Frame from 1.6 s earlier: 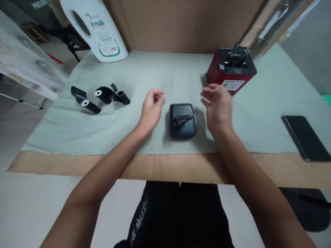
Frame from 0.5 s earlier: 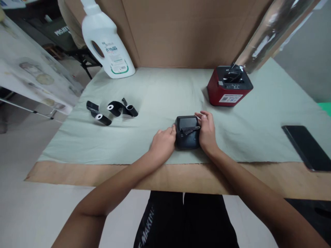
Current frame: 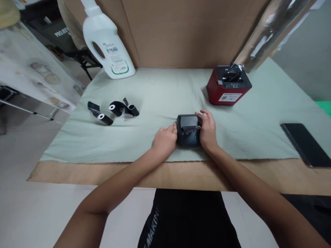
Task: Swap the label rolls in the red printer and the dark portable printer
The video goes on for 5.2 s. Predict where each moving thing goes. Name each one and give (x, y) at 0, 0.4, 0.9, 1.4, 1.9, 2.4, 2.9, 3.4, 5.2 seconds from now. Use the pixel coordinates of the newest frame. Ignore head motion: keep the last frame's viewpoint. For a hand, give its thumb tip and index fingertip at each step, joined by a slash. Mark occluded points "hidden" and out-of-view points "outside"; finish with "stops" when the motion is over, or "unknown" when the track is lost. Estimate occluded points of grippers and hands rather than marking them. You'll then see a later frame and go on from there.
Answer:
dark portable printer: (188, 131) (187, 130) (187, 130) (187, 127) (188, 127) (188, 128) (188, 128) (189, 127) (193, 111)
white label roll with black tail: hidden hidden hidden (187, 120) (187, 120) (186, 121) (186, 122) (191, 113) (135, 97)
left hand: (171, 135)/(176, 125) (188, 135)/(179, 122) (189, 136)/(180, 124) (188, 135)/(180, 123) (187, 134)/(181, 116) (181, 134)/(193, 123) (181, 134)/(192, 125) (182, 134)/(192, 127) (188, 142)/(192, 125)

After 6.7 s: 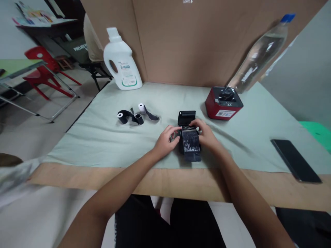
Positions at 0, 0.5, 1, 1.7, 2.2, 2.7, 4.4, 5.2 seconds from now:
dark portable printer: (189, 136) (188, 137) (189, 139) (188, 140) (186, 138) (190, 138) (253, 129) (253, 129)
red printer: (224, 103) (224, 103) (224, 103) (224, 103) (224, 103) (224, 103) (224, 104) (187, 133)
left hand: (178, 137)/(182, 130) (180, 140)/(184, 129) (177, 134)/(176, 133) (181, 137)/(183, 127) (182, 135)/(182, 128) (177, 131)/(179, 127) (220, 97)/(219, 95) (172, 133)/(174, 120)
right hand: (192, 135)/(189, 129) (197, 135)/(191, 129) (192, 130)/(189, 125) (196, 134)/(191, 122) (177, 145)/(191, 129) (182, 149)/(192, 135) (235, 100)/(230, 101) (182, 149)/(194, 126)

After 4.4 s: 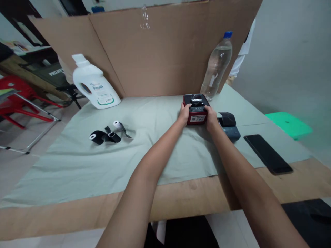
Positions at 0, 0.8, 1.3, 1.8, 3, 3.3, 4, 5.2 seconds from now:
red printer: (196, 110) (157, 145) (159, 145) stops
black label roll with white core: hidden hidden hidden hidden (157, 135) (160, 137) (128, 126) (86, 152)
left hand: (191, 103)/(191, 101) (143, 148)/(147, 133) (144, 150)/(147, 127) (146, 150)/(145, 129) (152, 139)/(157, 141) (158, 136)/(161, 140) (132, 131)/(136, 119) (85, 139)/(88, 135)
right hand: (205, 105)/(202, 105) (154, 163)/(165, 137) (179, 122)/(174, 121) (174, 126)/(164, 128) stops

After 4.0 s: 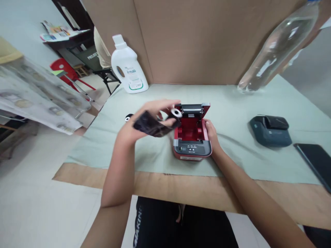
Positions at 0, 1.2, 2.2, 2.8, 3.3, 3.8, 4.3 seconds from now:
white label roll with black tail: (149, 112) (149, 112) (163, 129) (195, 135) (192, 134) (196, 136) hidden
black label roll with white core: (173, 115) (125, 132) stops
left hand: (174, 120)/(178, 108) (123, 121)/(124, 117) (163, 125)/(163, 108) (195, 135)/(202, 137) (192, 134)/(194, 138) (188, 143)/(186, 149) (193, 130)/(189, 139)
right hand: (207, 119)/(199, 121) (206, 119)/(198, 121) (206, 119)/(199, 122) (206, 120)/(199, 122) (206, 120)/(203, 110) (211, 121)/(203, 108) (203, 131)/(202, 115)

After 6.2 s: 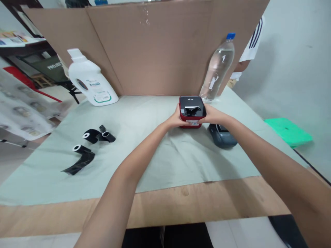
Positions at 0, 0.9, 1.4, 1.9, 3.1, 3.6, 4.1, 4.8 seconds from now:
dark portable printer: (223, 136) (224, 137) (152, 153) stops
left hand: (194, 125)/(185, 99) (232, 154)/(212, 124) (157, 168)/(144, 141) (156, 170)/(144, 145) (154, 172)/(146, 147) (153, 170)/(146, 146) (153, 169)/(141, 145) (150, 170)/(142, 151)
right hand: (194, 124)/(190, 107) (236, 134)/(232, 130) (155, 152)/(158, 142) (161, 139)/(162, 136) (161, 134)/(160, 133) stops

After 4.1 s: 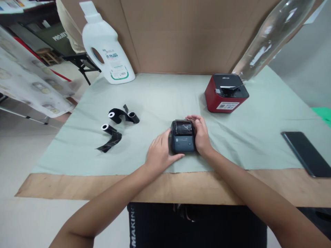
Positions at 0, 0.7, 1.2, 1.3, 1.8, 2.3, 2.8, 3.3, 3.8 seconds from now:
left hand: (183, 153)/(171, 128) (179, 154)/(170, 134) (179, 153)/(171, 134) (179, 153)/(171, 133) (179, 153)/(173, 139) (179, 153)/(171, 146) (170, 142)/(166, 144) (170, 124)/(167, 128) (178, 122)/(175, 109)

